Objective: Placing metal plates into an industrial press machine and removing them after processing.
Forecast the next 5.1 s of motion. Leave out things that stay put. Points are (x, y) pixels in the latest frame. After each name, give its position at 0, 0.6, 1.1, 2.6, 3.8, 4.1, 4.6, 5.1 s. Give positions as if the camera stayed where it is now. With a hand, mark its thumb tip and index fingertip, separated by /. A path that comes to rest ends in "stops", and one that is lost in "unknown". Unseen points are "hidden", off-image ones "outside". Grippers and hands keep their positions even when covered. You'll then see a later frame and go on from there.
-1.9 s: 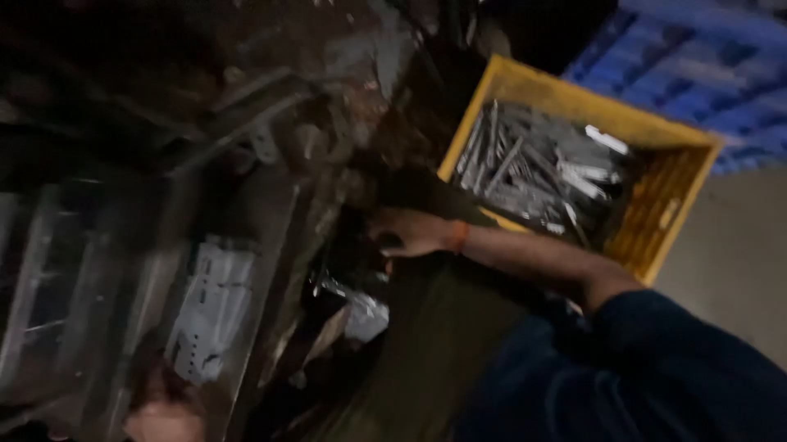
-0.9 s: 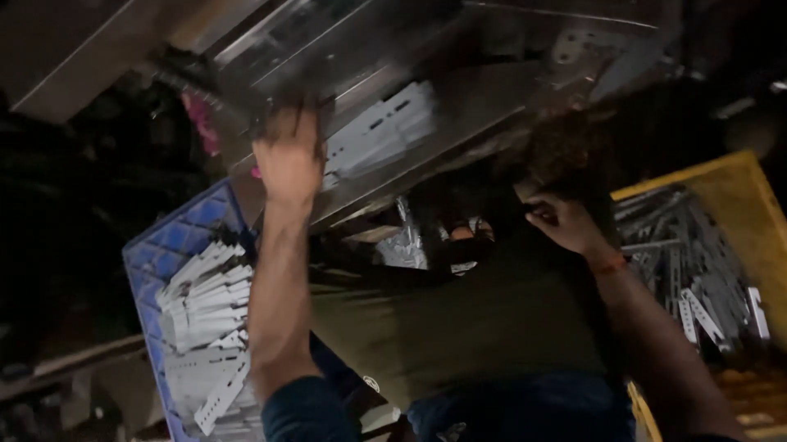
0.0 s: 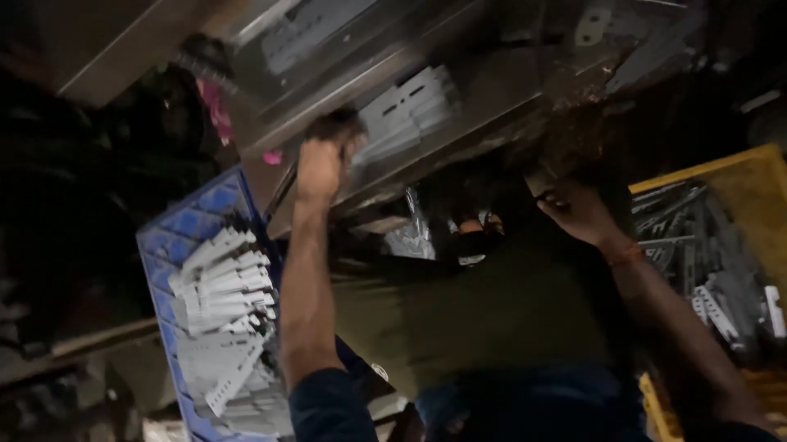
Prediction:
perforated metal plate: (314, 27) (329, 54) (340, 74) (496, 102) (580, 168) (541, 170) (535, 112) (357, 110)
perforated metal plate: hidden (377, 114) (354, 122) hidden (601, 175) (566, 173) (557, 108) (353, 91)
perforated metal plate: hidden hidden hidden (386, 93) outside (314, 20) stops
left hand: (368, 143)/(357, 124) (347, 161)/(355, 129) (348, 167)/(353, 137) (327, 151)/(333, 119) (309, 25)/(311, 4) (361, 139)/(344, 111) (318, 148)/(322, 135) (367, 175)/(371, 141)
right hand: (540, 207)/(544, 195) (421, 120)/(414, 90) (361, 80)/(363, 54) (512, 122)/(537, 86) (591, 169)/(580, 156) (564, 164)/(542, 162) (525, 149)/(529, 136) (401, 83)/(384, 65)

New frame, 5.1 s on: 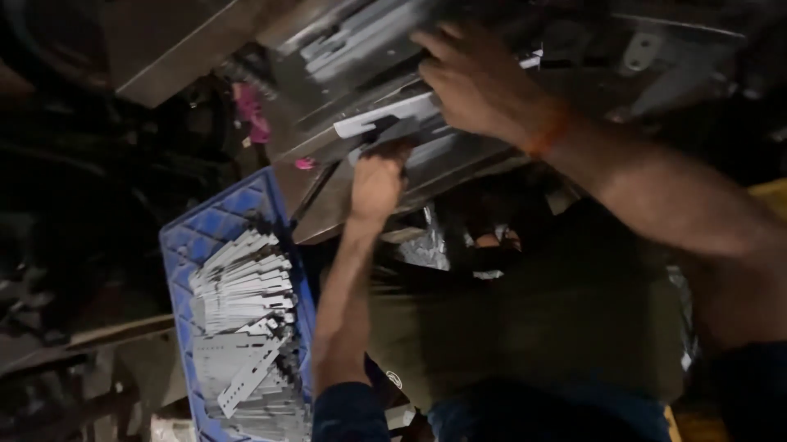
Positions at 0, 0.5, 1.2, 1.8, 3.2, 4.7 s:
perforated metal plate: (400, 113) (528, 103) (591, 213) (516, 159) (679, 244) hidden
perforated metal plate: (400, 95) (528, 93) (583, 209) (499, 151) (693, 235) hidden
perforated metal plate: (366, 37) (521, 84) (578, 205) (501, 139) (711, 225) hidden
perforated metal plate: (400, 133) (383, 79) (392, 21) hidden (725, 217) hidden
left hand: (404, 177)/(411, 143) (363, 129)/(366, 99) (481, 195)/(485, 175) (466, 225)/(466, 218) (472, 237)/(473, 225) (364, 144)/(352, 120)
right hand: (447, 88)/(432, 69) (523, 141)/(533, 117) (582, 213)/(563, 204) (549, 154)/(562, 115) (775, 272)/(757, 252) (559, 216)/(564, 203)

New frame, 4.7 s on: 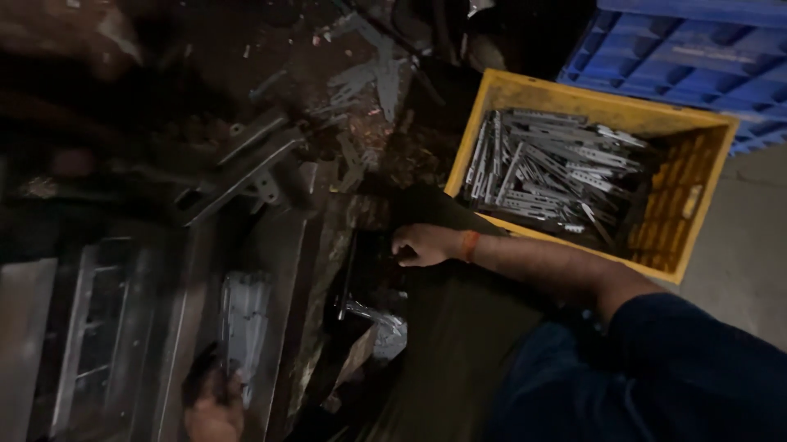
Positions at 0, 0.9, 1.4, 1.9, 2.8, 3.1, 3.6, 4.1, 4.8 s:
perforated metal plate: (229, 331) (103, 338) (109, 364) (138, 361) (189, 357) (371, 197) (411, 204) (290, 246) (165, 348)
perforated metal plate: hidden hidden hidden (224, 348) (207, 369) (114, 316) (104, 343) (117, 344) (134, 346)
perforated metal plate: hidden hidden hidden hidden hidden hidden hidden (214, 342) (208, 362)
left hand: (235, 378)/(207, 376) (125, 375)/(101, 361) (220, 379)/(188, 380) (214, 405)/(206, 388) (220, 398)/(199, 380) (130, 343)/(113, 332) (243, 351)/(206, 343) (228, 370)/(230, 358) (233, 382)/(225, 360)
right hand: (401, 266)/(395, 254) (397, 261)/(391, 248) (396, 271)/(391, 260) (361, 276)/(349, 263) (210, 329)/(193, 311) (364, 202)/(356, 198) (395, 203)/(396, 209) (297, 244)/(287, 239) (150, 326)/(148, 317)

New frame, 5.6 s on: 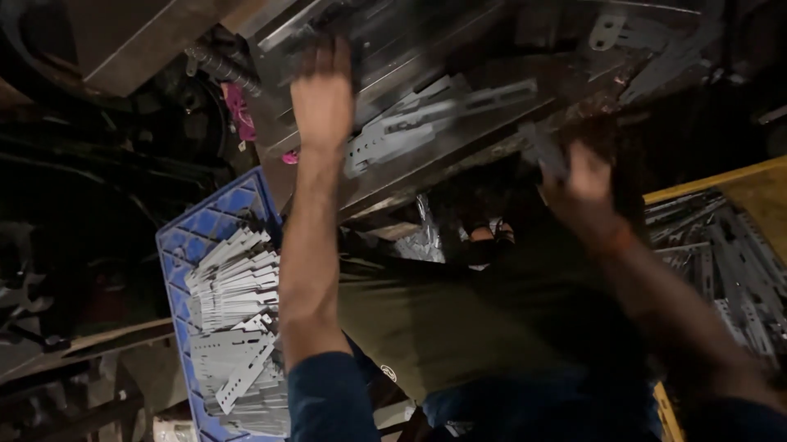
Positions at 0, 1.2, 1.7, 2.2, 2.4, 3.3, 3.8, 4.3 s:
perforated metal plate: (545, 153) (549, 202) (442, 134) (413, 149) (561, 220) hidden hidden hidden
perforated metal plate: (537, 150) (539, 199) (436, 126) (412, 138) (554, 203) hidden hidden hidden
perforated metal plate: (350, 27) hidden hidden (408, 129) (550, 190) hidden hidden hidden
perforated metal plate: hidden hidden hidden hidden hidden hidden (388, 122) (399, 137)
left hand: (340, 74)/(339, 43) (526, 224)/(519, 194) (491, 249)/(492, 245) (487, 238)/(479, 236) (487, 247)/(487, 233) (411, 179)/(392, 157) (358, 161)/(355, 138) (347, 179)/(351, 150)
right hand: (544, 160)/(556, 144) (534, 200)/(528, 197) (480, 120)/(462, 99) (479, 152)/(468, 131) (596, 222)/(611, 211) (578, 217)/(581, 199) (551, 231)/(555, 215) (544, 246)/(549, 237)

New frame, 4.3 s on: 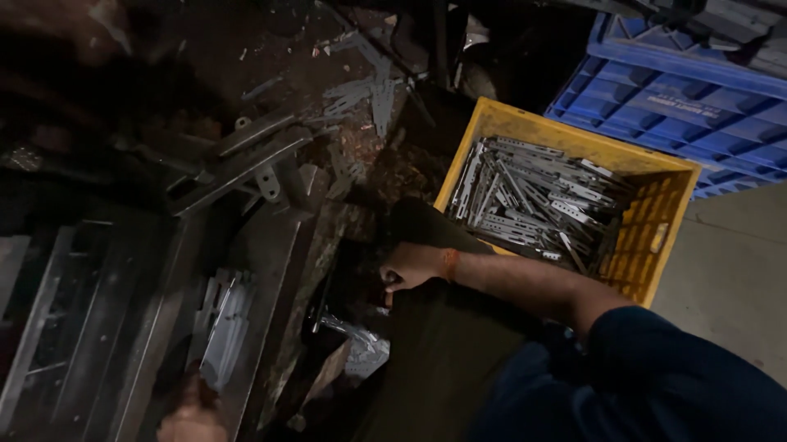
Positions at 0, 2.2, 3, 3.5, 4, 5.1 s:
perforated metal plate: (211, 329) (97, 346) (139, 373) (381, 225) (390, 233) (118, 397)
perforated metal plate: hidden hidden (183, 380) (58, 311) (54, 354) (84, 380)
left hand: (206, 399)/(188, 374) (196, 403)/(181, 390) (210, 405)/(199, 382) (68, 349)/(54, 326) (203, 389)/(177, 387) (215, 393)/(208, 365)
right hand: (390, 292)/(388, 280) (267, 310)/(243, 294) (173, 344)/(178, 330) (385, 216)/(385, 224) (372, 227)/(376, 241) (104, 357)/(94, 347)

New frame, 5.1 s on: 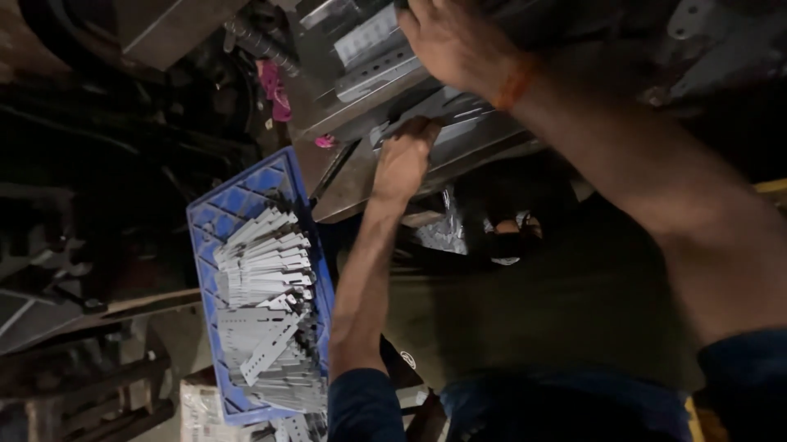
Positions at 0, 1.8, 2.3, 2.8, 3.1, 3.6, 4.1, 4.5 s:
perforated metal plate: (387, 74) hidden (540, 86) (661, 170) (625, 160) (642, 129) (415, 81) (501, 167)
perforated metal plate: (379, 34) hidden (535, 75) (650, 165) (610, 154) (626, 113) (411, 72) (491, 149)
perforated metal plate: (421, 114) (357, 10) (527, 63) (645, 160) (607, 149) (611, 101) (400, 67) (482, 128)
perforated metal plate: hidden (401, 102) (411, 57) outside outside (420, 8) (451, 66) (476, 114)
left hand: (419, 146)/(437, 121) (407, 137)/(422, 107) (390, 106)/(395, 77) (449, 11)/outside (499, 164)/(497, 149) (482, 210)/(477, 201) (482, 212)/(479, 203) (473, 205)/(473, 199)

